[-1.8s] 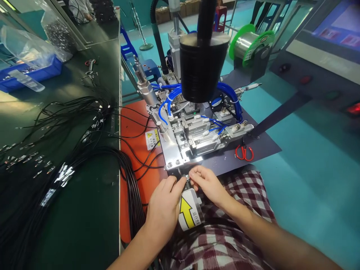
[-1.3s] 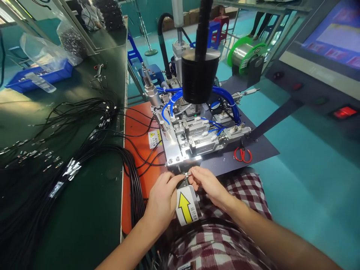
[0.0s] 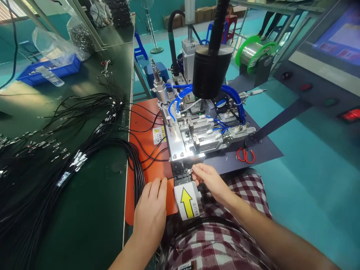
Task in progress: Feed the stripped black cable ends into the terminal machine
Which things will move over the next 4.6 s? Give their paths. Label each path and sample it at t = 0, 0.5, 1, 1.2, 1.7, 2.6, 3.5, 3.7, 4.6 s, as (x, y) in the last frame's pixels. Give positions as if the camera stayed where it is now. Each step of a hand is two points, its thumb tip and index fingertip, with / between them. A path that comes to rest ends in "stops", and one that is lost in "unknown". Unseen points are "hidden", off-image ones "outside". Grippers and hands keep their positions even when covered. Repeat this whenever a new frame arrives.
black cable with stripped end: (170, 178) (170, 178) (170, 178) (170, 178) (156, 165) stops
black cable with stripped end: hidden hidden hidden hidden hidden (156, 212) (148, 201) (148, 196) (147, 196)
left hand: (155, 196)/(165, 179) (157, 199)/(166, 180) (157, 199)/(167, 180) (156, 200)/(165, 180) (158, 177)/(162, 164) (144, 202)/(150, 208) (194, 195)/(197, 198) (194, 186)/(195, 181) (192, 181)/(188, 187)
right hand: (191, 166)/(194, 176) (193, 168)/(195, 175) (197, 168)/(198, 173) (207, 170)/(208, 177) (215, 176)/(217, 184) (205, 207)/(192, 214) (199, 187)/(201, 192) (202, 178)/(201, 184) (191, 187)/(192, 194)

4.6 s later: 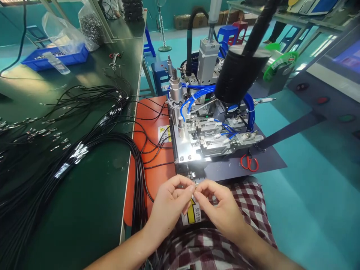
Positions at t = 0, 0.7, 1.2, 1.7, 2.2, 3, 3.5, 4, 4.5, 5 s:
left hand: (199, 185)/(194, 191) (198, 186)/(195, 190) (199, 188)/(196, 190) (198, 189)/(196, 191) (200, 191)/(198, 194) (203, 201)/(199, 204) (199, 191)/(195, 196) (198, 188)/(193, 193) (198, 189)/(193, 196) (199, 190)/(195, 191)
right hand: (197, 191)/(197, 199) (199, 184)/(201, 190) (199, 186)/(202, 191) (201, 185)/(202, 190) (202, 187)/(202, 191) (201, 189)/(202, 196) (201, 188)/(202, 192) (198, 189)/(200, 196) (199, 184)/(199, 191) (197, 186)/(202, 196)

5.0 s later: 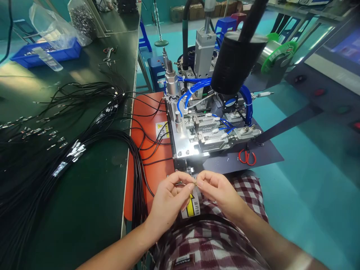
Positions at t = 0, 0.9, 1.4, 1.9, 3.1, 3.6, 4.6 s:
left hand: (197, 184)/(194, 185) (183, 175)/(192, 171) (183, 177)/(192, 171) stops
right hand: (195, 180)/(200, 189) (195, 166)/(199, 173) (196, 167)/(199, 172) (196, 167)/(199, 173) (195, 167)/(198, 172) (197, 166)/(197, 169) (196, 166)/(196, 170)

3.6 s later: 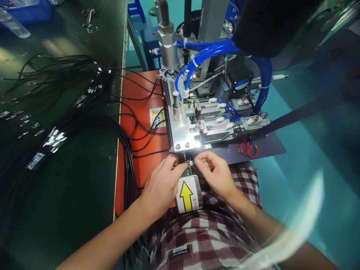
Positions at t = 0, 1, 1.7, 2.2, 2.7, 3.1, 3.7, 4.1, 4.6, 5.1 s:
black cable with stripped end: (140, 188) (140, 188) (140, 189) (140, 189) (143, 187) (142, 188) (143, 191) (164, 173) (150, 157) (150, 157)
left hand: (177, 173)/(188, 167) (178, 172)/(187, 166) (178, 172)/(187, 167) (178, 172)/(187, 167) (177, 179)/(187, 166) (181, 175)/(189, 165) (175, 178)/(186, 167) (161, 201)/(159, 179) (158, 187)/(157, 168) (125, 165)/(144, 158)
right hand: (196, 160)/(196, 164) (194, 160)/(194, 163) (194, 160)/(196, 167) (197, 166)/(196, 170) (193, 160)/(196, 165) (193, 159)/(195, 167) (191, 163)/(195, 171) (192, 165)/(194, 169) (219, 167)/(212, 169) (229, 180)/(223, 181)

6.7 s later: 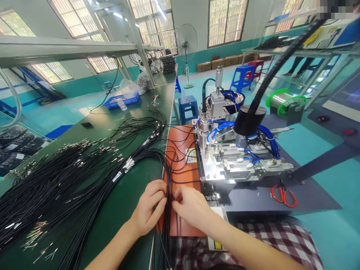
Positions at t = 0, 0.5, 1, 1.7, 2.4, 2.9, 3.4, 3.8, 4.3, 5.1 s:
black cable with stripped end: (170, 197) (183, 178) (180, 184) (184, 208) (187, 203) (185, 199) (186, 198) (186, 200) stops
left hand: (164, 198)/(166, 205) (184, 210)/(179, 219) (204, 221)/(202, 214) (225, 210)/(230, 204) (227, 201)/(227, 199) (225, 199)/(224, 205) (228, 203)/(224, 210) (227, 203)/(222, 210) (226, 200)/(220, 207) (220, 198)/(220, 197)
right hand: (177, 202)/(175, 199) (198, 193)/(200, 195) (212, 223)/(213, 224) (228, 203)/(229, 210) (226, 201)/(229, 211) (230, 196)/(230, 201) (227, 196)/(229, 206) (229, 194)/(229, 204) (224, 199)/(227, 207) (226, 190)/(230, 200)

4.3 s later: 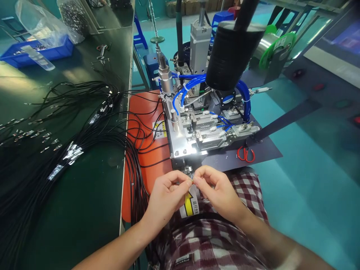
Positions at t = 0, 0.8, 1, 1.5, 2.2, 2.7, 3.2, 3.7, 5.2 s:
left hand: (194, 179)/(189, 187) (189, 177)/(189, 176) (183, 173)/(191, 172) (180, 176)/(190, 170) (180, 177)/(189, 171) (181, 177)/(189, 173) stops
right hand: (193, 178)/(196, 185) (195, 168)/(199, 176) (193, 164)/(198, 170) (192, 165)/(197, 172) stops

